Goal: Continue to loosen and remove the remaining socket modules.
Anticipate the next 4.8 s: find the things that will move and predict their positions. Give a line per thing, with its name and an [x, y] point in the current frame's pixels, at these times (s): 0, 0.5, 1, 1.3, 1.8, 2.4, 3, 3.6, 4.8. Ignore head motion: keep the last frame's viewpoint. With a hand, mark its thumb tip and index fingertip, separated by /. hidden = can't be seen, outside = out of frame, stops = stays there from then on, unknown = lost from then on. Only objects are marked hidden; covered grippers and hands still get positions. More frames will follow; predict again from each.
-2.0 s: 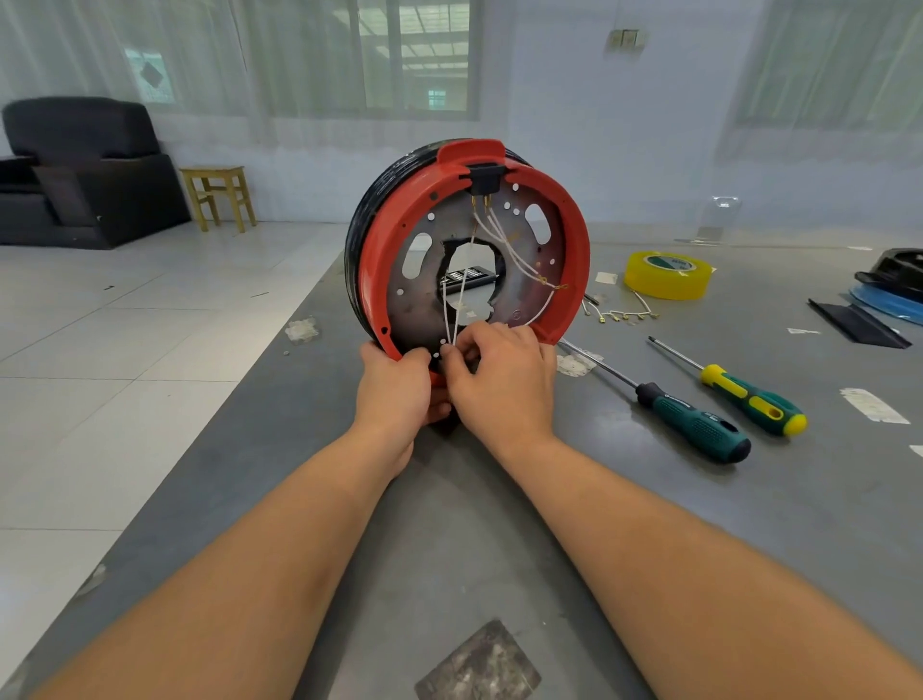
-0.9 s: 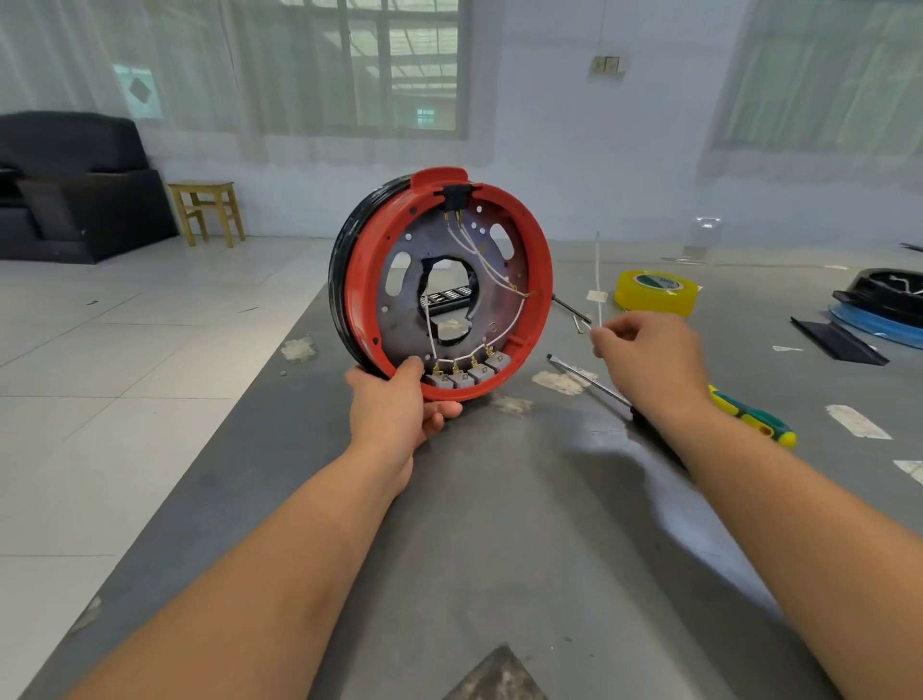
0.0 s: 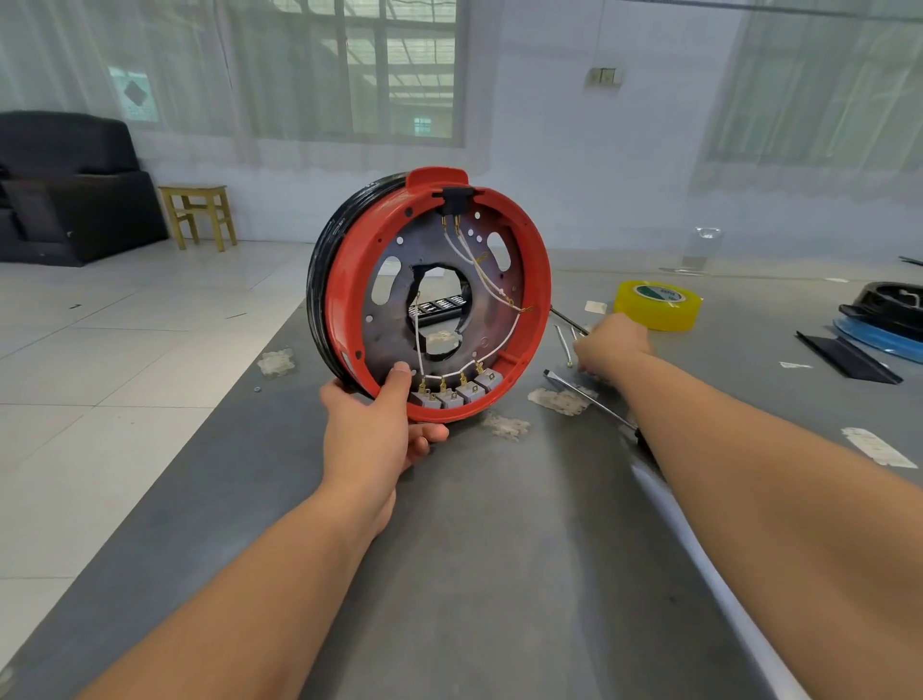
round red and black appliance housing: [430, 294] [430, 295] [430, 296] [430, 296] [432, 293] [479, 293] [469, 288] [459, 289] [411, 296]
green and black screwdriver: [640, 436] [640, 436] [640, 436] [640, 436] [640, 436] [640, 436] [640, 436] [640, 436] [657, 469]
left hand: [397, 358]/[374, 372] [397, 361]/[371, 372] [398, 361]/[373, 372] [398, 361]/[373, 371] [398, 367]/[391, 375] [413, 351]/[421, 374] [468, 379]/[490, 396] [473, 410]/[483, 413] [426, 411]/[437, 405]
right hand: [590, 348]/[595, 350] [590, 369]/[566, 357] [577, 360]/[567, 356] [569, 358]/[572, 360] [540, 334]/[519, 341] [548, 376]/[541, 360] [531, 377]/[529, 370] [519, 384]/[504, 379] [590, 438]/[587, 436]

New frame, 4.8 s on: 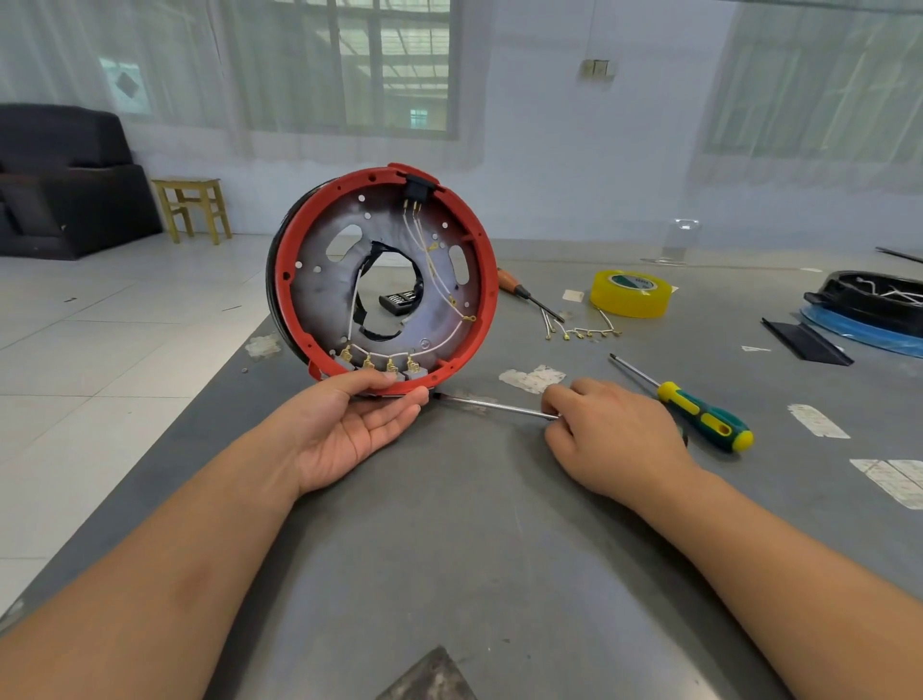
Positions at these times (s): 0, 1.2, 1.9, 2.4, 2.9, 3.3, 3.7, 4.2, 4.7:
round red and black appliance housing: [384, 281] [430, 289] [434, 290] [431, 290] [438, 288] [441, 288] [429, 289] [421, 287] [413, 286]
left hand: [398, 387]/[410, 383] [415, 410]/[416, 393] [414, 412]/[410, 387] [414, 412]/[419, 398] [415, 418]/[408, 385] [415, 418]/[410, 385] [410, 415]/[419, 410] [410, 410]/[415, 406] [409, 407]/[416, 403]
right hand: [548, 411]/[547, 410] [541, 402]/[576, 424] [541, 400]/[565, 418] [539, 399]/[566, 416] [539, 402]/[571, 425] [538, 406]/[578, 433] [538, 400]/[565, 421] [532, 401]/[554, 414] [527, 406]/[552, 425]

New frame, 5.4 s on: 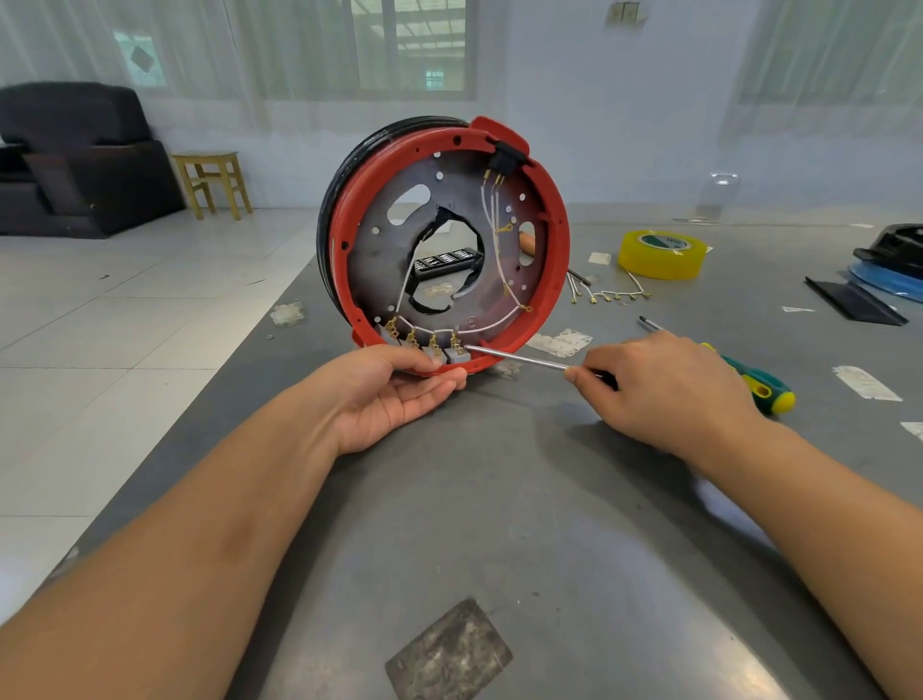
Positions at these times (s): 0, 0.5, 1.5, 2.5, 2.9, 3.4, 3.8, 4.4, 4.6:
round red and black appliance housing: [443, 247] [454, 249] [433, 243] [425, 238] [431, 238] [487, 256] [496, 255] [475, 260] [457, 254]
green and black screwdriver: [596, 374] [597, 375] [579, 385] [585, 344] [602, 355] [592, 352] [612, 342] [608, 339] [601, 344]
left hand: [439, 374]/[448, 368] [439, 382]/[449, 374] [435, 371]/[445, 365] [439, 352]/[449, 351] [446, 342]/[461, 345] [487, 341]/[503, 365] [456, 341]/[470, 359] [443, 378]/[461, 383] [436, 372]/[456, 378]
right hand: [569, 362]/[608, 389] [565, 363]/[603, 389] [550, 368]/[580, 394] [567, 330]/[588, 371] [565, 302]/[570, 342] [550, 313]/[548, 325] [574, 317]/[578, 322] [562, 315]/[573, 321] [552, 362]/[576, 330]

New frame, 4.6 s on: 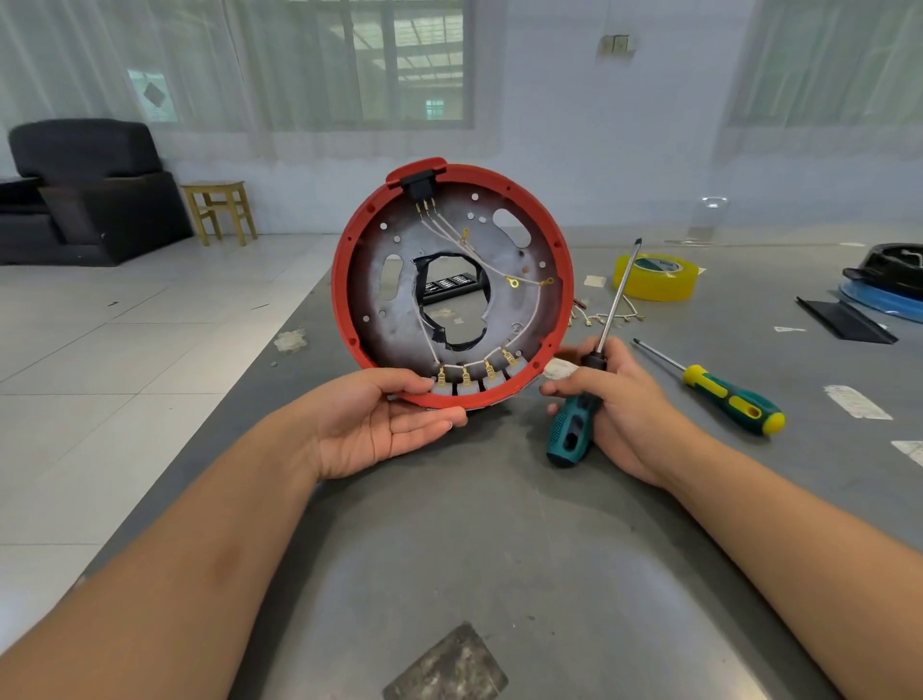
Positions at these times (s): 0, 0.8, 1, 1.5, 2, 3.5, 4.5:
round red and black appliance housing: [453, 284] [420, 273] [413, 273] [433, 276] [426, 275] [426, 280] [451, 281]
green and black screwdriver: [593, 368] [558, 388] [541, 398] [522, 341] [512, 363] [580, 396] [573, 403]
left hand: [434, 398]/[454, 403] [422, 374]/[429, 375] [419, 372]/[428, 375] [426, 383]/[428, 381] [422, 384]/[427, 380] [410, 391]/[425, 388] [416, 386]/[419, 373]
right hand: [547, 386]/[569, 355] [552, 407]/[555, 379] [541, 417]/[525, 382] [573, 345]/[579, 317] [539, 363]/[580, 349] [559, 385]/[563, 390] [556, 390]/[562, 405]

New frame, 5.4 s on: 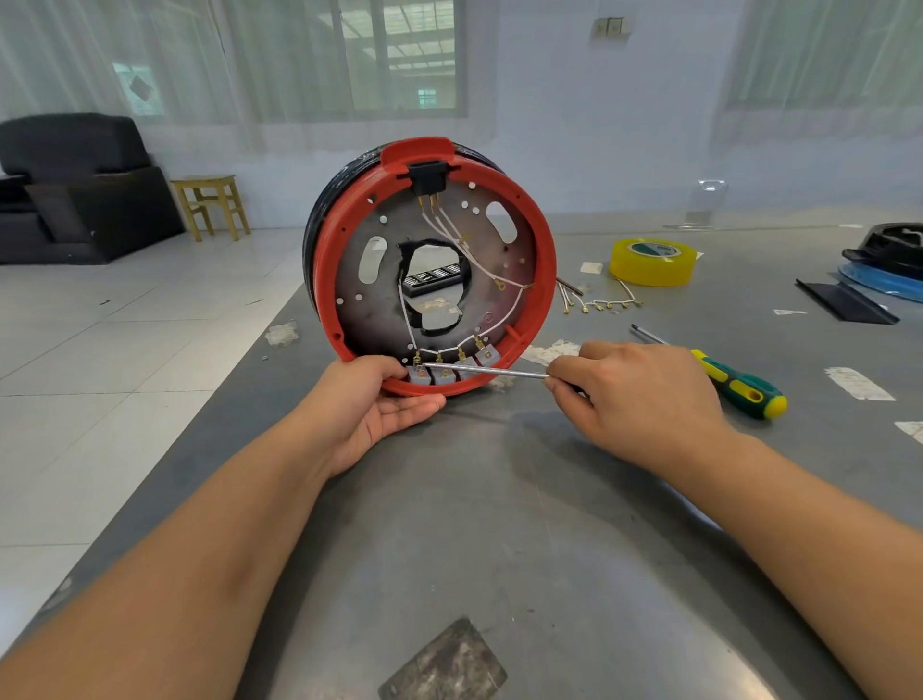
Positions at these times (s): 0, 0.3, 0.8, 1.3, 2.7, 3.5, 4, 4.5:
round red and black appliance housing: [430, 267] [427, 267] [430, 266] [433, 265] [417, 261] [391, 255] [385, 254] [382, 255]
green and black screwdriver: [571, 380] [570, 380] [572, 378] [569, 385] [553, 402] [531, 419] [524, 416] [531, 413]
left hand: [405, 378]/[419, 374] [405, 378]/[420, 378] [406, 378]/[417, 373] [405, 377]/[404, 359] [405, 377]/[411, 364] [398, 378]/[421, 375] [407, 376]/[430, 371] [402, 373]/[421, 367]
right hand: [555, 376]/[568, 388] [552, 377]/[563, 387] [554, 364]/[574, 381] [543, 370]/[557, 382] [526, 396]/[546, 404] [505, 425]/[518, 423] [498, 420]/[514, 417] [505, 416]/[520, 420]

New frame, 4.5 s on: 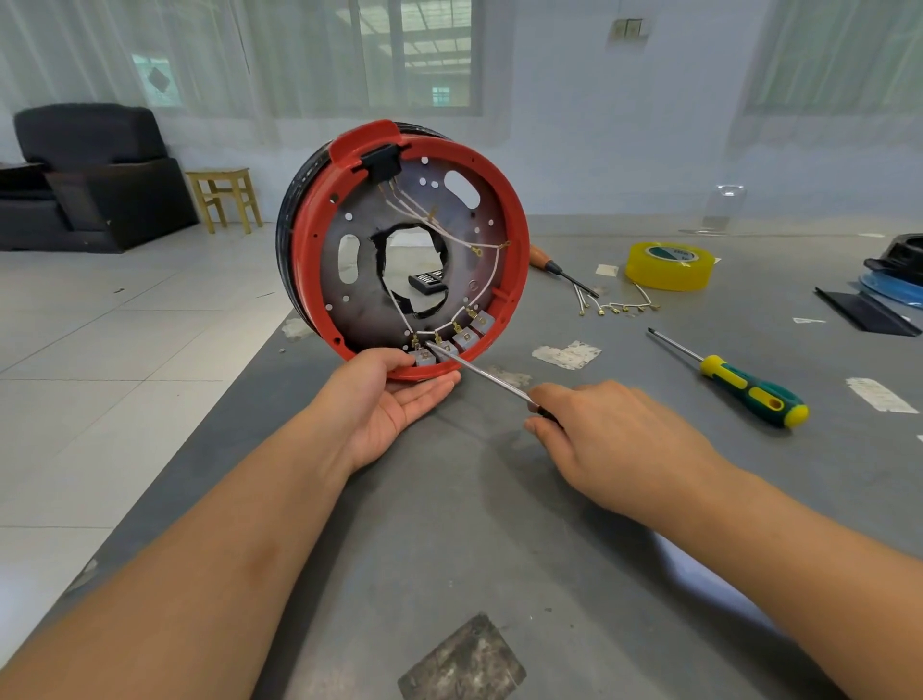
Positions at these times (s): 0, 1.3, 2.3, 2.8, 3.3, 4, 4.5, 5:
round red and black appliance housing: [404, 251] [436, 259] [439, 259] [447, 258] [453, 262] [425, 259] [439, 261] [439, 260]
green and black screwdriver: [549, 413] [582, 398] [582, 400] [582, 401] [582, 401] [573, 405] [576, 418] [566, 425]
left hand: [419, 369]/[437, 364] [417, 377]/[431, 371] [414, 367]/[417, 360] [412, 360]/[413, 352] [402, 370]/[412, 347] [398, 376]/[422, 377] [399, 373]/[410, 358] [403, 373]/[413, 357]
right hand: [524, 416]/[537, 420] [558, 394]/[576, 409] [560, 395]/[572, 411] [559, 389]/[570, 409] [560, 389]/[577, 407] [545, 391]/[575, 402] [560, 401]/[578, 419] [539, 416]/[565, 424]

